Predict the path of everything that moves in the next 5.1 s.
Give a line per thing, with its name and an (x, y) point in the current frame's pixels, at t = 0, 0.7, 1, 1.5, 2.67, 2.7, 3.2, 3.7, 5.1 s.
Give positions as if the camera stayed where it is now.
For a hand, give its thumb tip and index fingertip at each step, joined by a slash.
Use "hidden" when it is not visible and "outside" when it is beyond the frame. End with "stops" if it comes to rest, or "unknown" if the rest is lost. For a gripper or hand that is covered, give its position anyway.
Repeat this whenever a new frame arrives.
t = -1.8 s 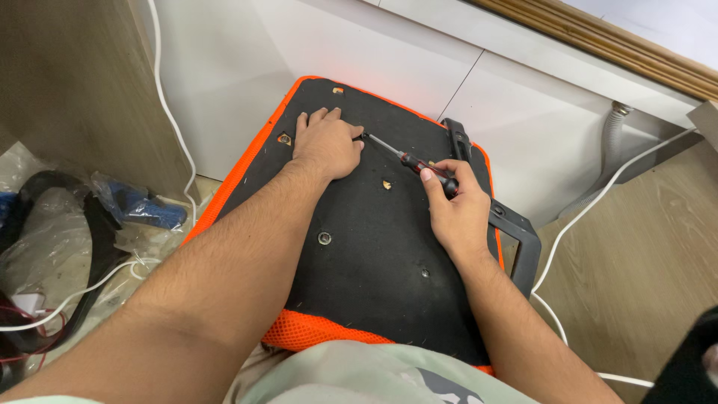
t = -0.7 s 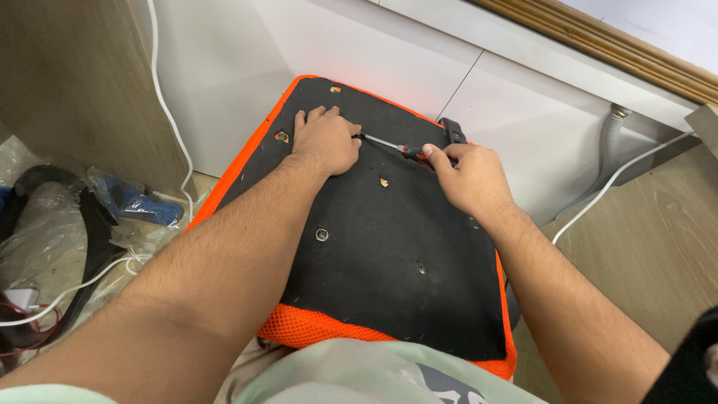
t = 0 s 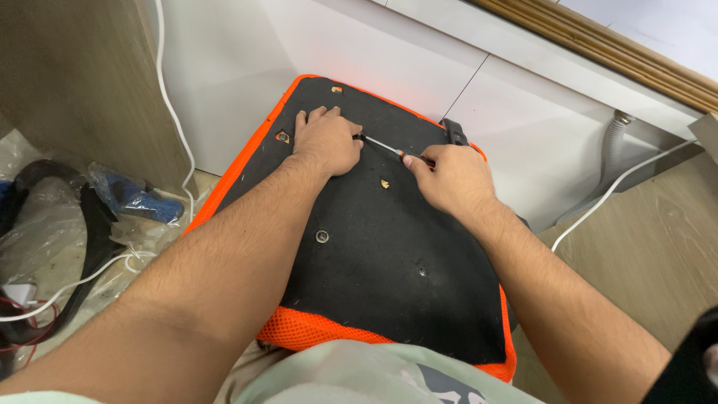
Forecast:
right hand: (408, 164)/(424, 168) (405, 162)/(427, 161) (405, 166)/(426, 160) (410, 157)/(430, 174) (409, 159)/(433, 161) (406, 160)/(433, 155) (408, 159)/(434, 168) stops

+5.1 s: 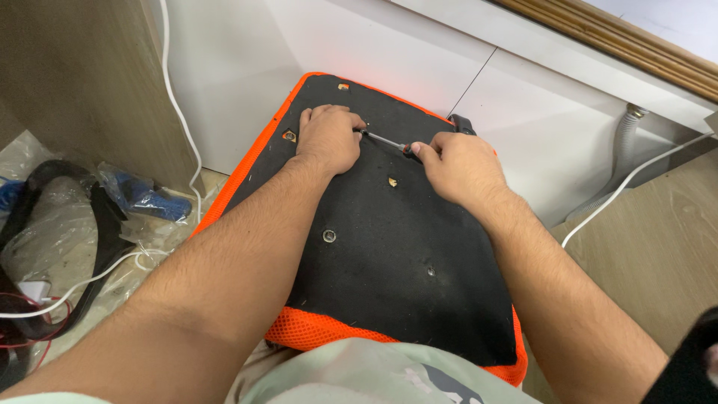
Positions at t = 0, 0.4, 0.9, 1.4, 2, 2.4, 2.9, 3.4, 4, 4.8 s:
red and black screwdriver: (411, 150) (420, 167) (411, 174) (410, 172) (409, 175) (409, 175) (413, 169) (419, 155) (420, 156) (412, 170)
right hand: (417, 148)/(437, 163) (423, 182)/(432, 176) (415, 190)/(424, 178) (414, 188)/(424, 177) (411, 192)/(421, 179) (412, 192)/(422, 178) (418, 185)/(426, 171) (422, 165)/(432, 157) (424, 167)/(433, 156) (415, 184)/(424, 171)

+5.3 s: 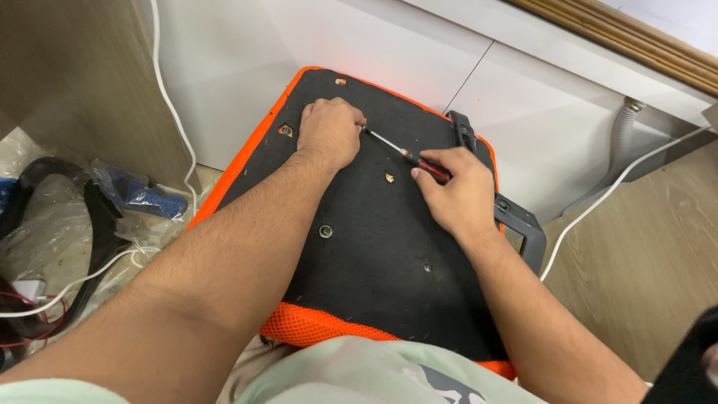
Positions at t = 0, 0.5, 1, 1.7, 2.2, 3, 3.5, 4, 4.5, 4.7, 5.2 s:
red and black screwdriver: (412, 157) (411, 147) (409, 141) (410, 144) (413, 149) (413, 145) (412, 146) (413, 146) (417, 163) stops
right hand: (416, 170)/(423, 153) (411, 161)/(430, 148) (411, 143)/(437, 151) (413, 144)/(434, 164) (409, 166)/(437, 147) (411, 149)/(435, 152) (410, 158)/(435, 153) (418, 150)/(438, 157) (424, 168)/(430, 176) (424, 173)/(434, 174) (424, 174)/(432, 176)

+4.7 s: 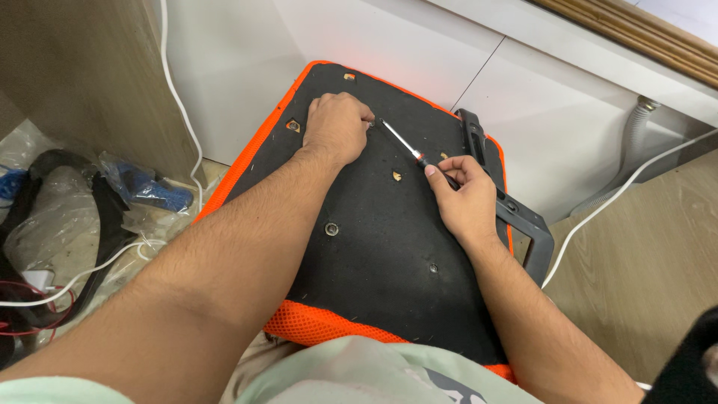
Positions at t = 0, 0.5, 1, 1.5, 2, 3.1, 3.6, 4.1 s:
red and black screwdriver: (422, 159) (420, 163) (419, 165) (419, 156) (422, 151) stops
right hand: (430, 171)/(441, 172) (430, 173)/(439, 174) (428, 175)/(437, 175) (427, 168)/(440, 161) (434, 160)/(449, 150) (425, 158)/(447, 144) (428, 160)/(448, 145) (425, 151)/(445, 157)

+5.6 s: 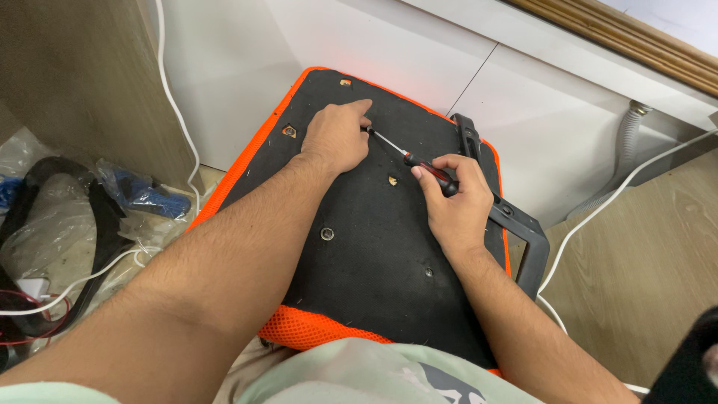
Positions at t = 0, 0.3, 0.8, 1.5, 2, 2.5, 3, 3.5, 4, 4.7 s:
left hand: (361, 134)/(365, 101) (362, 134)/(367, 101) (365, 136)/(367, 103) (364, 136)/(379, 108) (366, 137)/(374, 109) (367, 137)/(373, 114) (364, 138)/(365, 107) (364, 138)/(367, 108) (365, 140)/(369, 103) (363, 143)/(368, 93)
right hand: (419, 172)/(437, 167) (435, 163)/(441, 159) (440, 168)/(447, 163) (445, 167)/(450, 166) (457, 166)/(459, 168) (456, 165)/(455, 167) (439, 169)/(443, 170) (431, 173)/(432, 167) (425, 175)/(430, 164) (438, 161)/(443, 154)

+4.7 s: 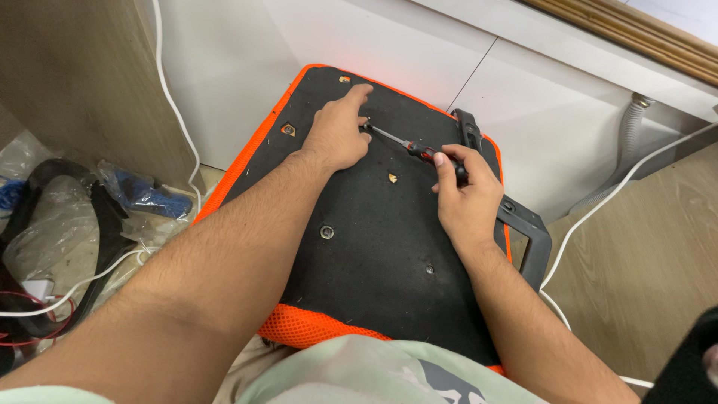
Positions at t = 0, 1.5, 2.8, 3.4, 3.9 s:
red and black screwdriver: (418, 150) (412, 135) (423, 159) (422, 155) (420, 153)
left hand: (362, 140)/(367, 90) (361, 138)/(367, 95) (352, 116)/(360, 100) (356, 129)/(364, 106) (351, 131)/(368, 103)
right hand: (439, 157)/(444, 150) (429, 132)/(449, 129) (450, 160)/(452, 160) (440, 164)/(448, 158) (437, 164)/(449, 157)

